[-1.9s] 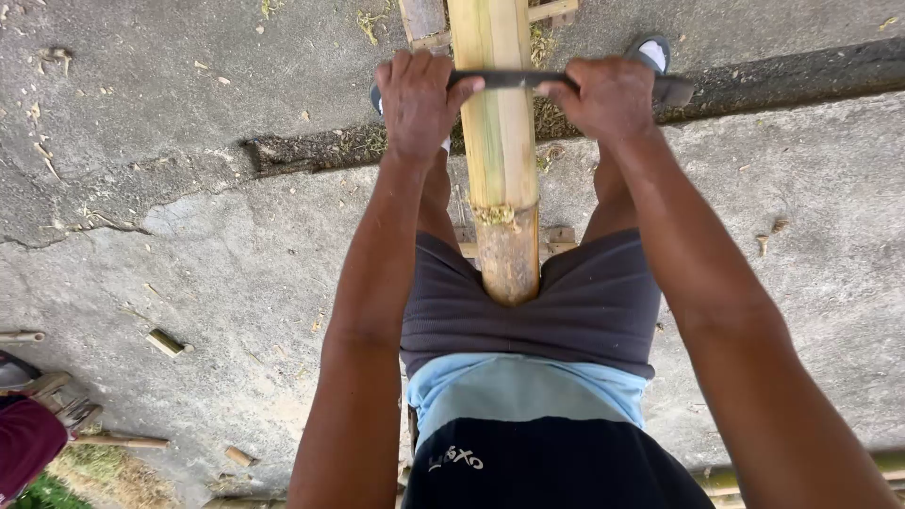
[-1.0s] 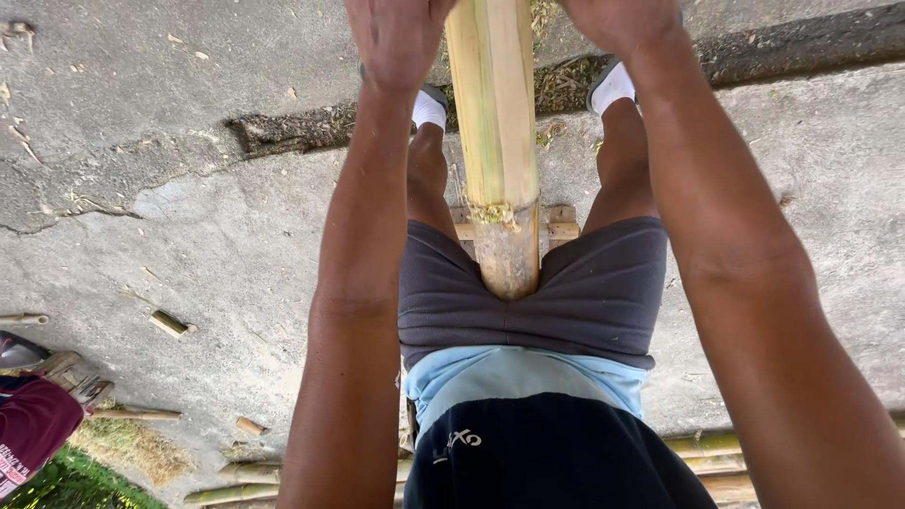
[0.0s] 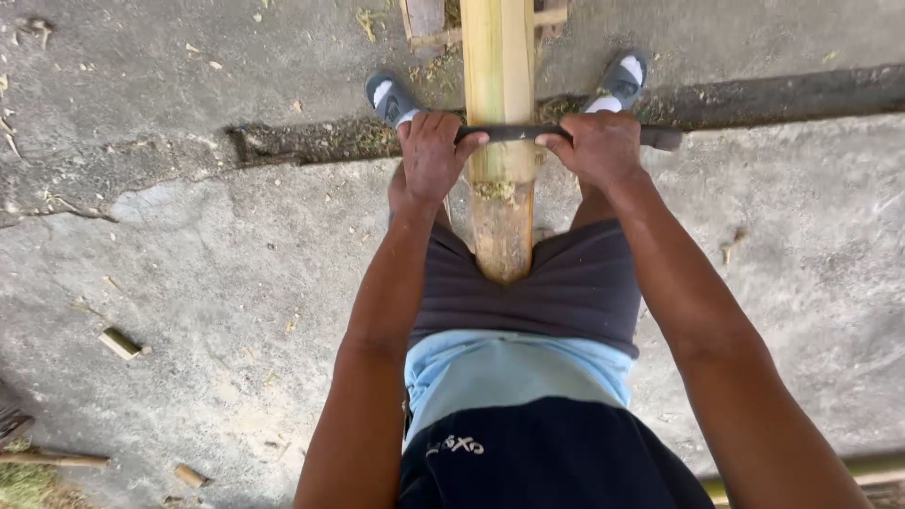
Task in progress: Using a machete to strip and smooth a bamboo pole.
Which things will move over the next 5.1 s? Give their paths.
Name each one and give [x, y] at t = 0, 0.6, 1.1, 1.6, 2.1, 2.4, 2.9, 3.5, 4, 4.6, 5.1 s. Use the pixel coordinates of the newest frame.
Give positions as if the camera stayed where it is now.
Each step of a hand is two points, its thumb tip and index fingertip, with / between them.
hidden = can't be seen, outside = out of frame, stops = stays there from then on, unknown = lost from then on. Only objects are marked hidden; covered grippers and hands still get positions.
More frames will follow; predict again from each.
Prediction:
machete: [537, 134] [533, 88] [528, 44] [529, 93] [536, 142] [527, 72] [537, 180] [588, 57] [573, 49] [569, 39] [579, 38]
thick bamboo pole: [501, 148] [501, 148] [501, 148] [501, 148] [501, 148] [501, 148] [501, 148] [523, 154] [531, 141] [529, 123] [522, 128]

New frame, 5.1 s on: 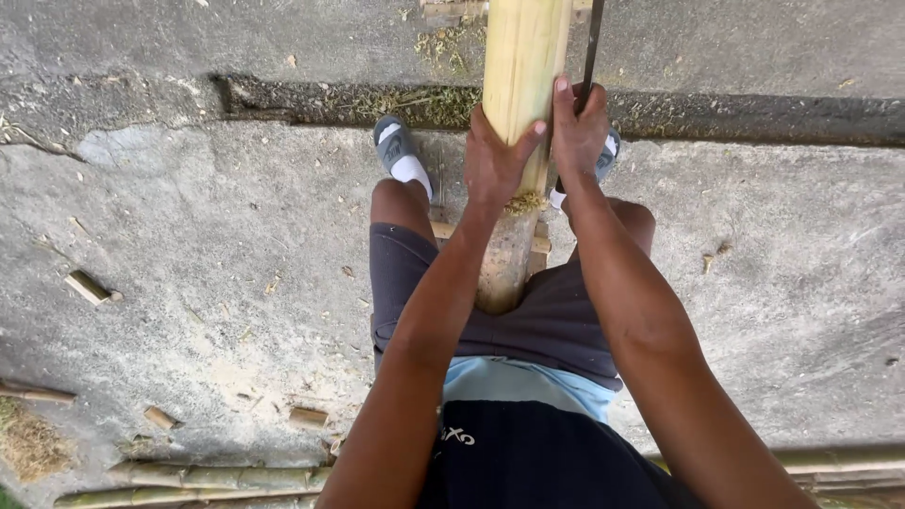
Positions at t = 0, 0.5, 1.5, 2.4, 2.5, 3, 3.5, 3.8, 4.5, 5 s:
machete: [593, 49] [589, 45] hidden hidden hidden hidden [585, 77] [585, 70] [590, 94] [588, 87]
thick bamboo pole: [519, 134] [516, 136] [500, 201] [512, 209] [515, 211] [514, 210] [514, 210] [514, 207] [521, 213] [525, 195]
left hand: [546, 129]/[477, 112] [522, 178]/[477, 163] [501, 210]/[485, 200] [506, 179]/[499, 183] [507, 180]/[493, 179] [375, 297]/[373, 278] [372, 383]/[384, 384] [372, 374]/[380, 372] [442, 208]/[434, 191] [524, 165]/[498, 152]
right hand: [563, 83]/[571, 102] [546, 103]/[563, 104] unknown

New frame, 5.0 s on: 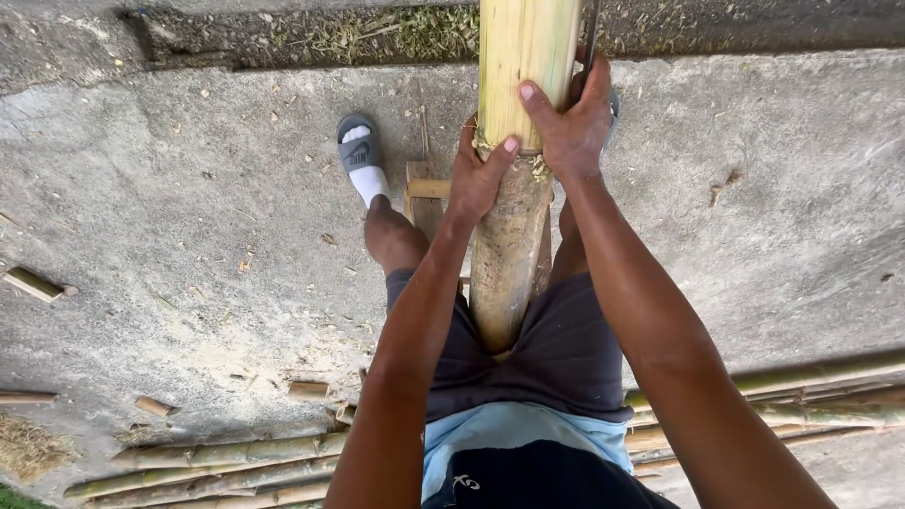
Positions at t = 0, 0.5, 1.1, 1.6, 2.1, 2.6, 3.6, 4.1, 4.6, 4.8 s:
machete: [591, 35] [594, 66] [565, 65] [514, 189] [506, 151] [510, 224] [512, 134] [473, 175] [486, 175] [478, 173]
thick bamboo pole: [518, 175] [517, 210] [516, 184] [502, 226] [502, 226] [502, 226] [502, 226] [510, 181] [512, 214] [511, 220]
left hand: [515, 138]/[480, 115] [513, 135]/[470, 116] [540, 176]/[472, 129] [437, 182]/[431, 165] [451, 146]/[419, 146] [448, 213]/[421, 224] [436, 133]/[419, 131] [562, 279]/[538, 256] [554, 276]/[537, 261] [554, 278]/[538, 264]
right hand: [522, 82]/[568, 51] [541, 80]/[608, 41] [578, 134]/[602, 115] [543, 199]/[556, 177] [588, 138]/[603, 149] [575, 207]/[596, 230] [596, 128]/[610, 138] [564, 197]/[581, 182] [573, 194]/[588, 186] [569, 182]/[586, 180]

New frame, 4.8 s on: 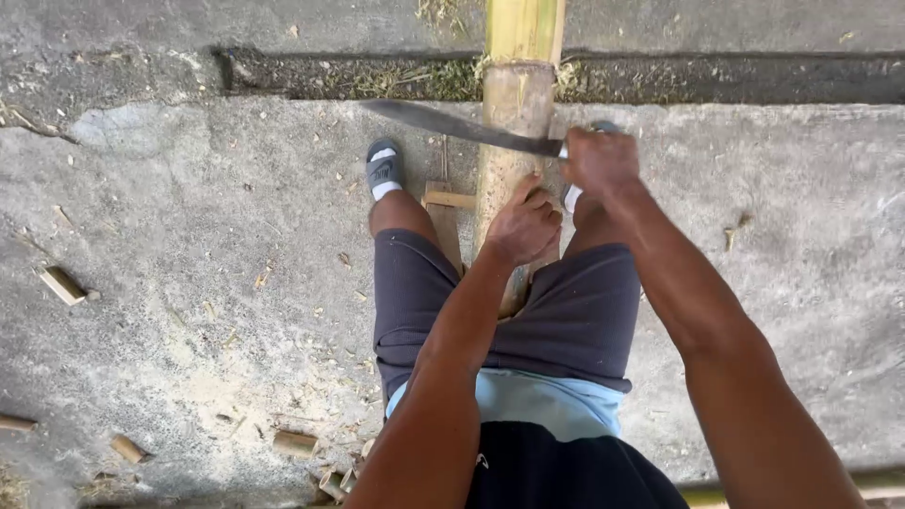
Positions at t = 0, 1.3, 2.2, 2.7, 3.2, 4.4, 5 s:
machete: [488, 134] [535, 78] [487, 121] [546, 81] [528, 84] [491, 134] [532, 69]
left hand: [561, 229]/[545, 219] [561, 230]/[544, 228] [566, 228]/[546, 225] [563, 231]/[544, 227] [560, 229]/[542, 225] [542, 191]/[469, 168] [546, 193]/[474, 169]
right hand: [572, 140]/[589, 139] [571, 147]/[579, 145] [568, 141]/[578, 136] [582, 116]/[588, 123] [570, 143]/[586, 141] [572, 157]/[582, 153] [572, 141]/[580, 135]

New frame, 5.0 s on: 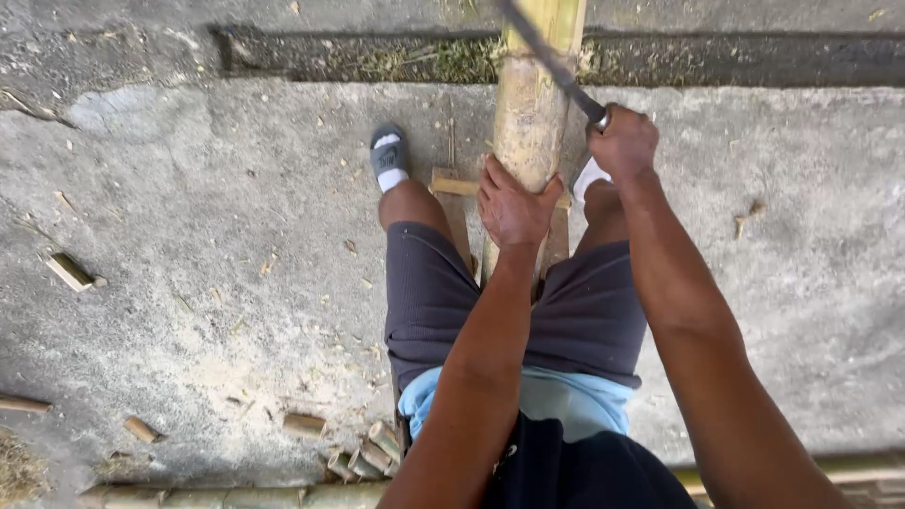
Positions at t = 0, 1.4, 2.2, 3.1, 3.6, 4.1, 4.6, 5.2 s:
machete: [549, 59] [503, 106] [524, 103] [566, 55] [540, 77] [613, 75] [558, 92] [506, 129]
thick bamboo pole: [529, 139] [530, 151] [528, 148] [528, 143] [527, 147] [529, 153] stops
left hand: [562, 189]/[488, 164] [560, 188]/[485, 163] [561, 170]/[484, 158] [562, 169]/[485, 155] [560, 170]/[486, 156] [563, 173]/[487, 159] [553, 172]/[484, 161] [552, 165]/[482, 155]
right hand: [588, 134]/[597, 128] [577, 149]/[585, 148] [614, 135]/[623, 122] [615, 98]/[629, 95] [600, 119]/[613, 111] [611, 125]/[626, 120] [574, 137]/[582, 142] [568, 157]/[577, 156]

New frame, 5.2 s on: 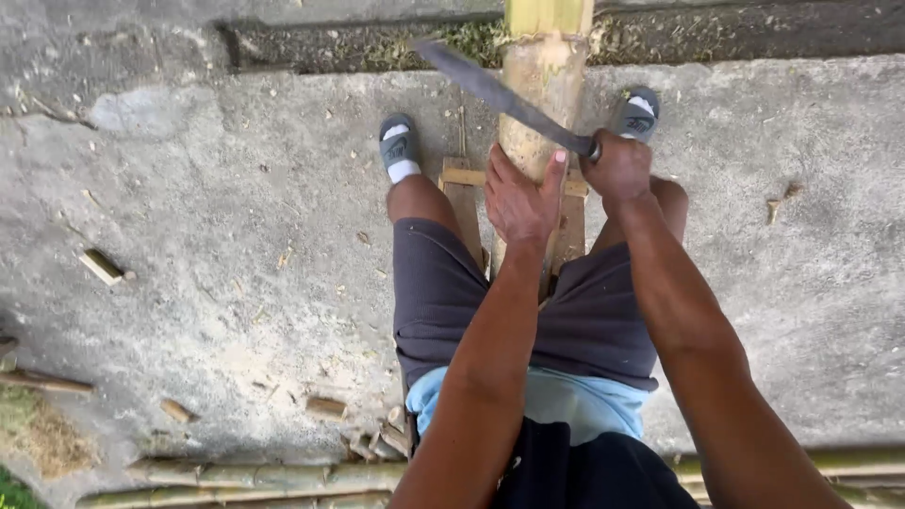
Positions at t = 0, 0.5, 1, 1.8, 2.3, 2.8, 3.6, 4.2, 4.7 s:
machete: [515, 105] [515, 80] [510, 97] [563, 73] [553, 72] [576, 74] [571, 68] [580, 77] [582, 71]
right hand: [582, 134]/[592, 132] [584, 137]/[596, 135] [597, 117]/[604, 114] [585, 122]/[598, 126] [584, 125]/[595, 127] [582, 137]/[593, 140] [579, 132]/[587, 147] [580, 134]/[582, 146] [575, 139]/[580, 150]

